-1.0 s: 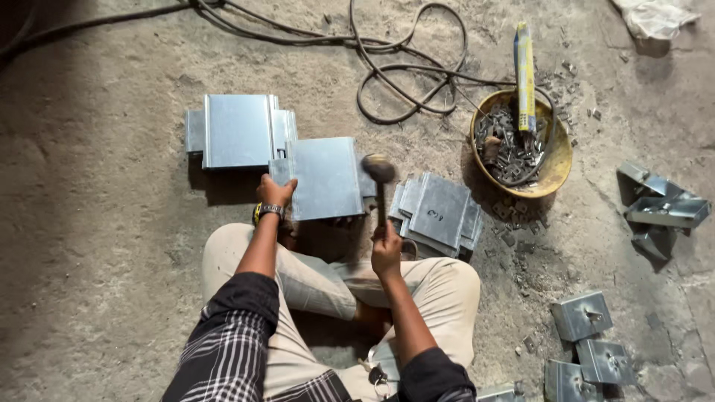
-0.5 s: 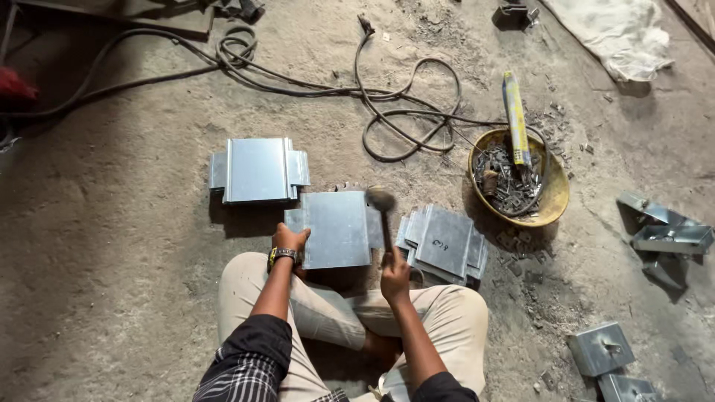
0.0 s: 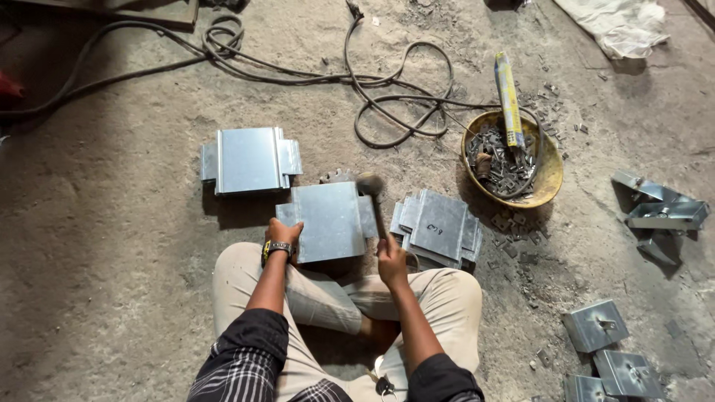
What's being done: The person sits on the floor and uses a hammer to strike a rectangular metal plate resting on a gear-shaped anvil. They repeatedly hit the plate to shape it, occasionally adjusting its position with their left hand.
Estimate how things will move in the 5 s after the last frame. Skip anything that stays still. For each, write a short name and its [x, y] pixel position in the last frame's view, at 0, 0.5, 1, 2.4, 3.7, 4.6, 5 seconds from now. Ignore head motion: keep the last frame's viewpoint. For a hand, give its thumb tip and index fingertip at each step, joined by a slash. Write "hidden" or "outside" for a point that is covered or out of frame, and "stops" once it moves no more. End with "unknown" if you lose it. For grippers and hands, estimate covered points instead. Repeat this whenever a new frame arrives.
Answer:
hammer: [377, 212] [371, 210] [374, 210] [382, 201] [387, 211] [373, 212] [392, 217]
rectangular metal plate with side tabs: [328, 221] [329, 226] [331, 222] [337, 213] [331, 195] [328, 186] [328, 189]
left hand: [303, 222]/[279, 222] [304, 226]/[277, 223] [306, 223]/[278, 220] [311, 213]/[285, 212] [306, 194]/[280, 198] [304, 190]/[277, 193] [303, 186]/[278, 189]

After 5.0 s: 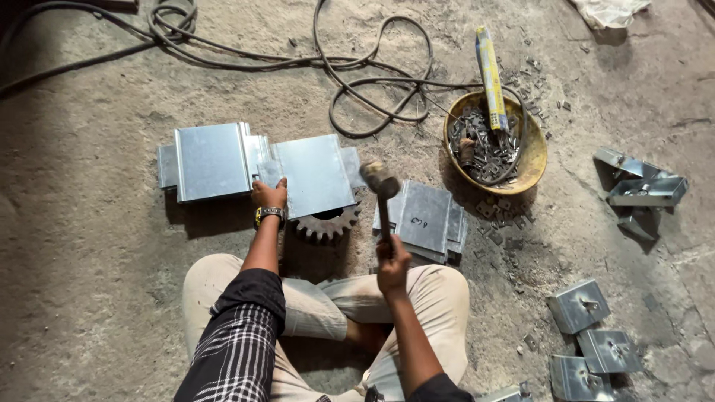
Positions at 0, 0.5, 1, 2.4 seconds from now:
hammer: [383, 208] [368, 208] [364, 215] [387, 209]
rectangular metal plate with side tabs: [312, 176] [313, 171] [309, 170] [330, 218]
left hand: [285, 175]/[258, 180] [284, 173]/[258, 177] [283, 172]/[257, 176] [282, 222]/[278, 224]
right hand: [383, 238]/[380, 240] [376, 240]/[371, 244] [378, 240]/[374, 242] [400, 241]/[397, 242]

